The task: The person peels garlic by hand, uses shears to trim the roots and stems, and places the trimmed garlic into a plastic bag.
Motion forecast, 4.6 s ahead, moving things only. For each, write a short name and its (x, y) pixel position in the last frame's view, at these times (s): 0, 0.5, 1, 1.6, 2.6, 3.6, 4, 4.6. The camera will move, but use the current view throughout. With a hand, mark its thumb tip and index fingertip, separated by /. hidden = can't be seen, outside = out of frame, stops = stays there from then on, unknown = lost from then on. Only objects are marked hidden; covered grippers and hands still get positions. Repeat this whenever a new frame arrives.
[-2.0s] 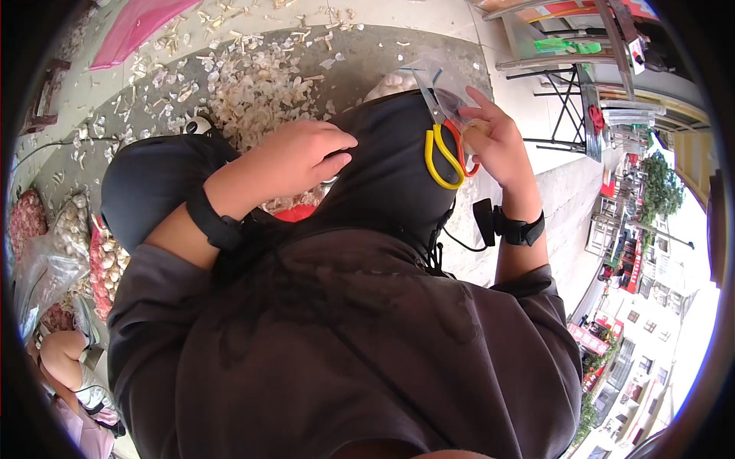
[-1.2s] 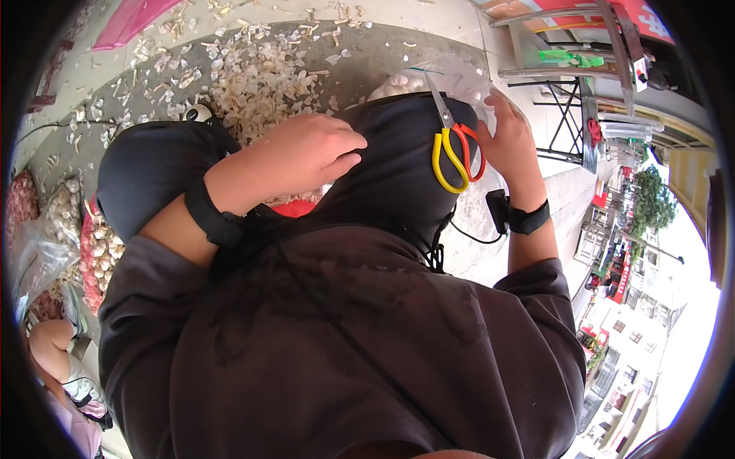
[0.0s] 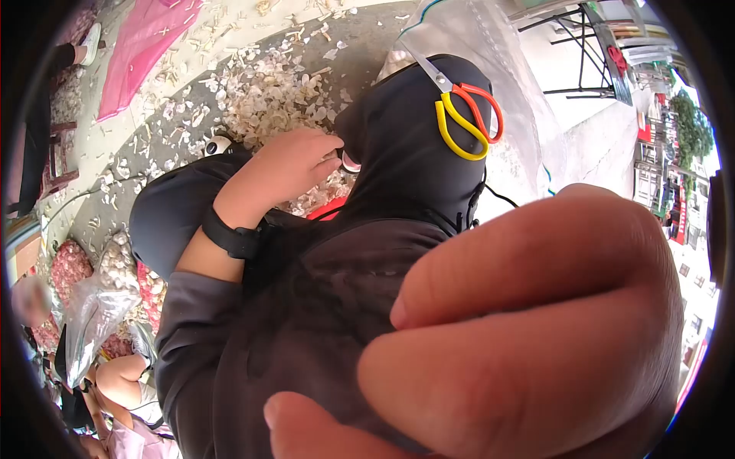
yellow and orange handled shears: (451, 95) (451, 95) (449, 96) (480, 108) (491, 108) (441, 122) (428, 147) (406, 139)
large garlic bulb with loose skin: hidden hidden hidden hidden hidden (99, 232) (110, 146) (286, 133)
left hand: (336, 162)/(337, 148) (343, 158)/(351, 139) (100, 164)/(96, 147) (222, 289)/(212, 290) (195, 249)/(196, 265) (109, 242)/(94, 225) (82, 201)/(123, 69) (264, 155)/(290, 85)
right hand: (380, 326)/(333, 340) (319, 293)/(290, 295) (444, 115)/(421, 92) (466, 132)/(463, 94) (471, 129)/(482, 95) (437, 145)/(428, 98) (424, 167)/(428, 102) (403, 175)/(409, 96)

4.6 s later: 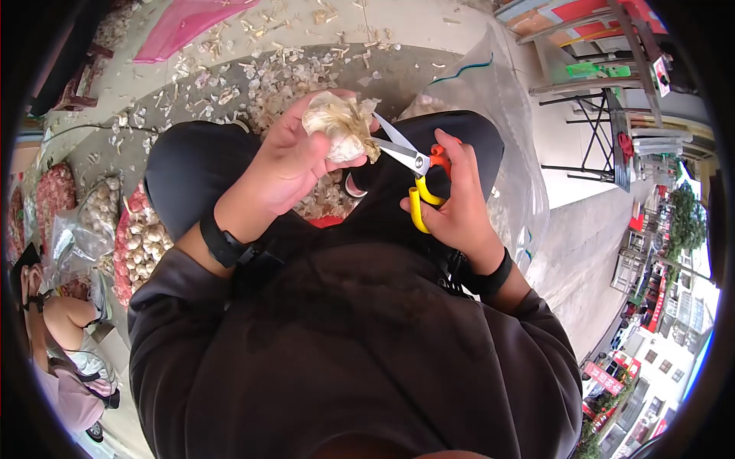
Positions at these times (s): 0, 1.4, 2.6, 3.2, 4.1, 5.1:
yellow and orange handled shears: (421, 170) (444, 166) (477, 168) stops
left hand: (318, 135)/(351, 90) (348, 147)/(339, 94) (356, 125)/(366, 106) (324, 104)/(344, 110) (341, 111)/(360, 98) (317, 112)/(343, 105)
right hand: (411, 200)/(437, 133) (414, 172)/(422, 156) (389, 167)/(403, 124) (361, 116)/(336, 107) (366, 119)/(350, 122) (356, 131)/(359, 135)

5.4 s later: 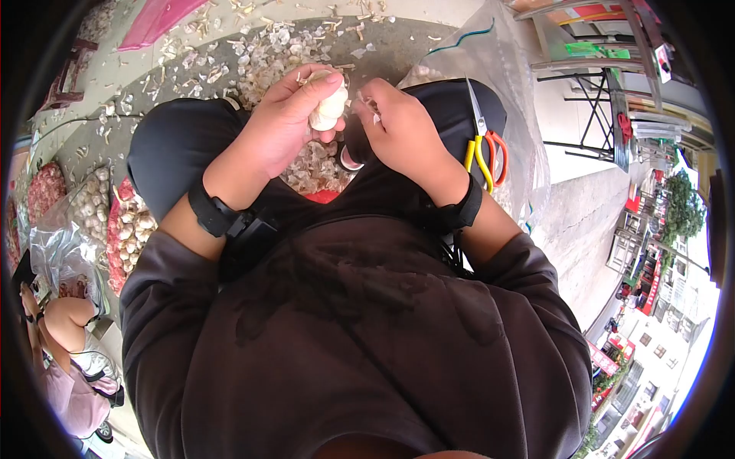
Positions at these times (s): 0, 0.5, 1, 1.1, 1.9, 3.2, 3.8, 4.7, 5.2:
large garlic bulb with loose skin: (327, 102) (334, 115) (464, 125) (453, 128) (349, 111) (368, 154) (534, 108) hidden hidden
left hand: (326, 71)/(345, 81) (322, 75)/(347, 94) (353, 108)/(337, 57) (391, 154)/(397, 99) (374, 137)/(368, 81) (378, 166)/(374, 158) (363, 159)/(369, 148) (349, 170)/(351, 161) (330, 153)/(327, 153)
right hand: (354, 112)/(366, 101) (323, 142)/(327, 138) (447, 137)/(452, 108) (426, 139)/(451, 103) (377, 140)/(366, 115) (368, 171)/(364, 140) (525, 122)/(514, 102) (496, 145)/(494, 137) (492, 131)/(489, 121)

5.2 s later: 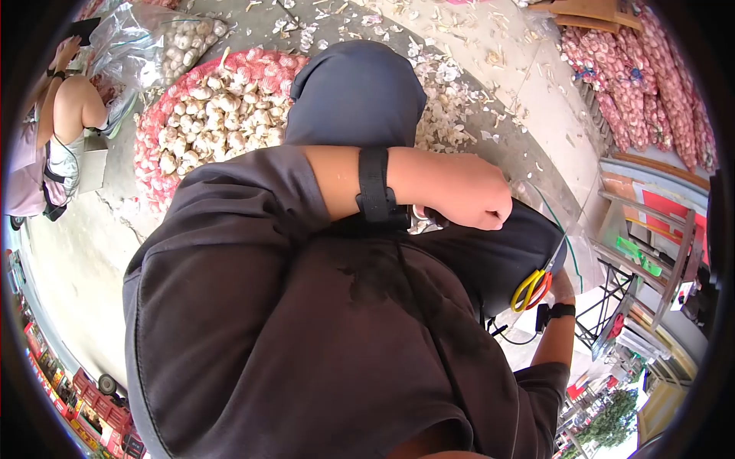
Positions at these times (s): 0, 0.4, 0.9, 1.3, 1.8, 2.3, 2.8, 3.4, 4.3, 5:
yellow and orange handled shears: (542, 277) (542, 277) (537, 278) (541, 275) (553, 265) (541, 261) (535, 235) (554, 230) (545, 263) (510, 225)
white garlic bulb: hidden hidden hidden hidden (246, 62) (570, 138) (552, 177) (540, 177) (502, 156) (517, 173)
left hand: (497, 223)/(488, 218) (253, 44)/(254, 46) (221, 145)/(196, 145) (217, 133)/(199, 134) (255, 62)/(240, 69) (585, 135)/(571, 104) (550, 202)/(555, 163) (538, 188)/(545, 168) (512, 120)/(523, 142) (523, 140)/(530, 179)
right hand: (540, 270)/(542, 261) (603, 290)/(600, 284) (532, 289)/(547, 276) (528, 288)/(550, 274) (533, 279)/(556, 257) (502, 277)/(555, 231) (504, 249)/(551, 211) (531, 227)/(545, 209) (525, 271)/(554, 258) (488, 237)/(528, 209)

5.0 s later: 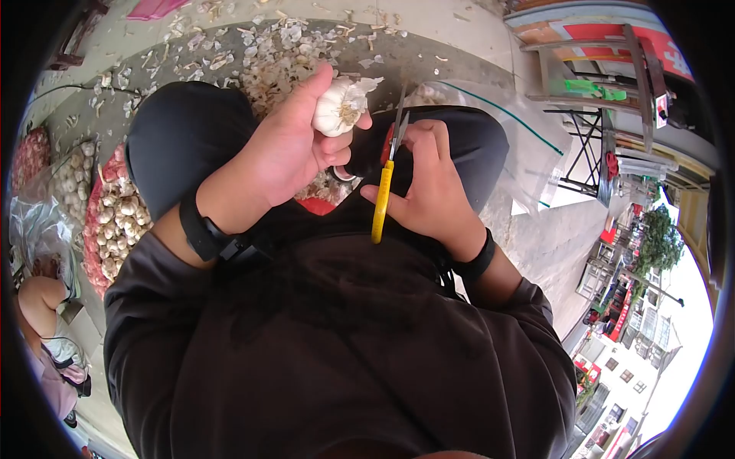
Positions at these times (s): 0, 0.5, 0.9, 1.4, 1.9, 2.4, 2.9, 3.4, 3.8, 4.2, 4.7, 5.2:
yellow and orange handled shears: (390, 158) (350, 172) (323, 161) (354, 141) (363, 128) (343, 130) (343, 124) (346, 132) (345, 139) (346, 141) (348, 138) (353, 138)
white garlic bulb: (339, 107) (328, 92) (336, 86) (312, 81) (327, 87) (302, 84) (308, 81) (320, 87) (322, 92) (319, 94) (320, 93) (319, 101)
left hand: (318, 66)/(361, 101) (302, 66)/(333, 83) (296, 58)/(338, 61) (269, 49)/(322, 68) (295, 53)/(338, 75) (258, 55)/(310, 73) (270, 52)/(326, 80) (295, 56)/(331, 80) (297, 67)/(327, 75) (293, 68)/(325, 76) (298, 67)/(323, 74) (306, 69)/(331, 84)
right hand: (373, 188)/(398, 129) (427, 146)/(348, 138) (315, 212)/(288, 184) (330, 190)/(351, 104) (342, 161)/(365, 99) (341, 151)/(340, 103) (341, 150)/(348, 112) (339, 163)/(345, 119) (336, 161)/(343, 128) (337, 164)/(345, 138) (341, 162)/(353, 141) (345, 159)/(360, 132)

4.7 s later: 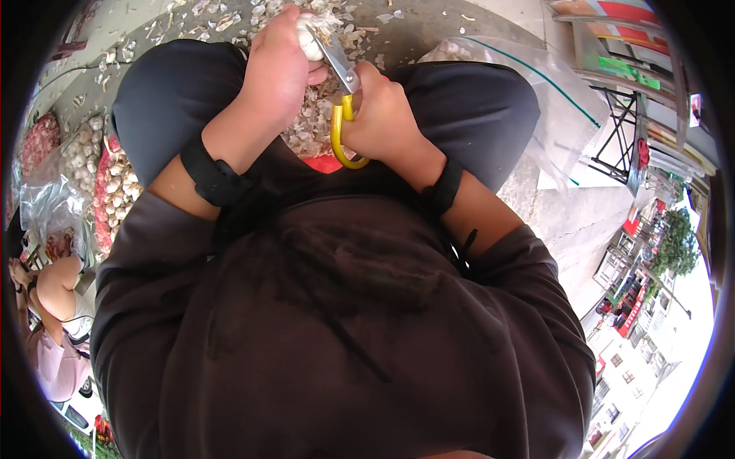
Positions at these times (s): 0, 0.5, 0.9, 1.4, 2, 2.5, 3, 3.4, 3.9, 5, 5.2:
yellow and orange handled shears: (350, 87) (356, 86) (354, 88) (349, 91) (349, 89) (361, 99) (359, 91) (362, 95) (356, 108) (361, 93) (358, 99)
white garlic bulb: (312, 37) (310, 45) (319, 52) (315, 52) (329, 42) (346, 51) (342, 50) (329, 62) (316, 69) (312, 56) (308, 61)
left hand: (285, 11)/(316, 17) (293, 12)/(324, 26) (303, 20)/(326, 38) (302, 16)/(327, 32) (304, 7)/(331, 48) (352, 42)/(359, 29) (332, 10)/(336, 55) (372, 91)/(348, 69) (351, 93)/(341, 79) (336, 82)/(335, 71) (336, 85)/(334, 69)
right hand: (341, 113)/(356, 90) (346, 110)/(364, 80) (346, 115)/(361, 81) (344, 120)/(357, 93) (329, 119)/(349, 82) (350, 123)/(359, 85) (341, 118)/(356, 84) (333, 129)/(362, 82) (348, 131)/(354, 102) (334, 128)/(369, 68) (334, 133)/(365, 86)

